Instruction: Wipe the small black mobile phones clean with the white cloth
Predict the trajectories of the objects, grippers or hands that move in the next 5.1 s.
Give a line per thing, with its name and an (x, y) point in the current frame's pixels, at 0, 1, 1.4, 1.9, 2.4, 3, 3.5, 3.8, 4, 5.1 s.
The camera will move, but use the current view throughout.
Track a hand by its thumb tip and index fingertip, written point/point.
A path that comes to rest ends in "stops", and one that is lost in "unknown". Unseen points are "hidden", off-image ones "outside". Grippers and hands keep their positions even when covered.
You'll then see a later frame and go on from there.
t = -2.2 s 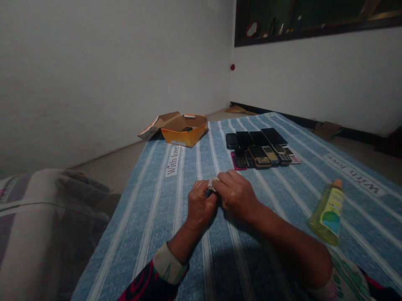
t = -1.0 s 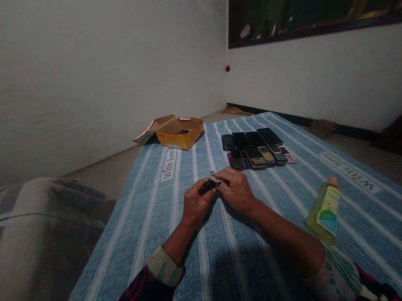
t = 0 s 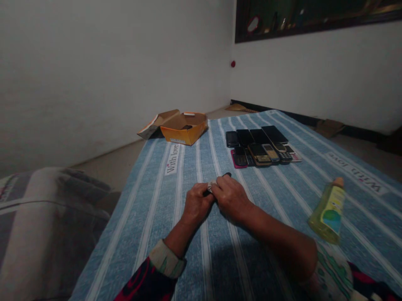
small white cloth: (210, 188) (211, 189) (210, 188) (209, 189) (215, 185) (215, 184) (214, 184) (225, 174) (223, 175) (215, 183)
right hand: (214, 188)/(213, 191) (215, 189)/(214, 191) (216, 188)/(215, 190) (213, 192)/(211, 194) (218, 186)/(216, 188) (218, 187)/(212, 186) (219, 188)/(213, 189) (230, 177)/(222, 176) (229, 178)/(221, 178) (219, 187)/(215, 189)

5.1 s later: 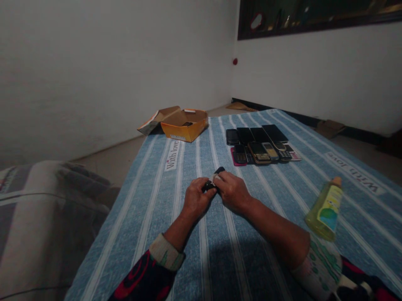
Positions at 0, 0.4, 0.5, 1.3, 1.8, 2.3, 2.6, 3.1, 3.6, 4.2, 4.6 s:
small white cloth: (214, 180) (215, 177) (214, 179) (215, 179) (218, 174) (214, 179) (225, 169) (212, 177) (219, 173) (222, 170) (216, 174)
right hand: (217, 184)/(213, 186) (217, 182)/(214, 183) (216, 184)/(213, 185) (217, 182)/(213, 183) (218, 179)/(216, 182) (216, 181)/(215, 184) (227, 170)/(221, 172) (215, 179)/(212, 180) (220, 176)/(218, 178) (223, 174)/(220, 176) (218, 176)/(216, 178)

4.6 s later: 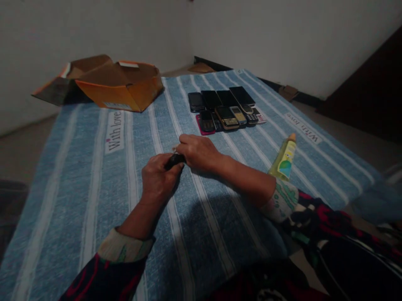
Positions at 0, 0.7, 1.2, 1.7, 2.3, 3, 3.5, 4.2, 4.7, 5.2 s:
small black mobile phone: (176, 160) (173, 164) (180, 158) (180, 159) (180, 160) (181, 161) (182, 161) (184, 159) (182, 166) (180, 166)
small white cloth: (177, 150) (171, 156) (184, 144) (182, 145) (183, 146) (183, 148) (187, 147) (190, 142) (185, 158) (183, 160)
left hand: (179, 164)/(179, 161) (179, 164)/(179, 163) (181, 165)/(181, 161) (181, 161)/(182, 161) (183, 165)/(182, 164) (183, 167)/(182, 166) (184, 168)/(182, 167) (186, 170)/(182, 167) (186, 172)/(180, 166) (183, 173)/(175, 163)
right hand: (179, 152)/(178, 155) (179, 156)/(177, 158) (189, 144)/(188, 147) (186, 149)/(186, 151) (190, 145)/(187, 149) (189, 148)/(186, 151) (189, 150)/(185, 152) (197, 143)/(187, 143) (188, 157)/(186, 162) (189, 160)/(185, 162)

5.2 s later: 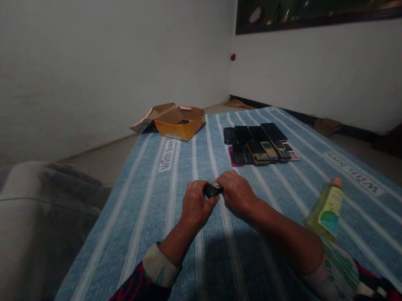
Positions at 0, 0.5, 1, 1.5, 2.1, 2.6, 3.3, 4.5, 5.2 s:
small white cloth: (217, 185) (209, 193) (214, 182) (217, 183) (208, 192) (217, 184) (229, 172) (234, 167) (231, 169)
right hand: (222, 186)/(218, 187) (213, 195)/(211, 198) (215, 184)/(216, 186) (217, 186)/(216, 189) (211, 195)/(210, 197) (218, 188)/(217, 191) (234, 174)/(223, 172) (235, 169)/(229, 166) (233, 173)/(225, 168)

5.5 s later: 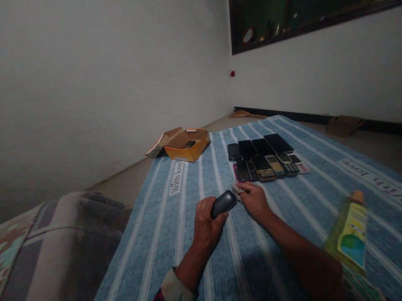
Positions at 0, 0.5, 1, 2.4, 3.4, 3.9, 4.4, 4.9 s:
small white cloth: (237, 190) (235, 192) (227, 196) (227, 194) (227, 199) (221, 204) (222, 202) (235, 190)
right hand: (241, 192)/(232, 188) (237, 193)/(229, 191) (230, 198)/(222, 197) (232, 195)/(225, 196) (231, 203)/(224, 203) (227, 204)/(223, 207) (225, 205)/(221, 206) (241, 193)/(229, 190)

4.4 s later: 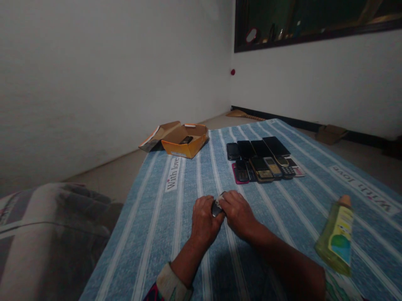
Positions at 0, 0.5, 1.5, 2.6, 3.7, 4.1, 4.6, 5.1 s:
small black mobile phone: (217, 207) (224, 200) (221, 203) (215, 211) (213, 213) (215, 211) stops
small white cloth: (220, 201) (233, 189) (223, 197) (219, 204) (217, 208) (219, 204) (224, 200) (224, 199)
left hand: (220, 209)/(217, 200) (224, 207)/(221, 201) (223, 205)/(221, 197) (216, 220)/(214, 208) stops
right hand: (223, 204)/(219, 205) (239, 192)/(228, 189) (225, 198)/(223, 200) (219, 207)/(217, 207) (216, 210)/(215, 212) (221, 209)/(218, 209) (225, 205)/(220, 205) (230, 207)/(220, 204)

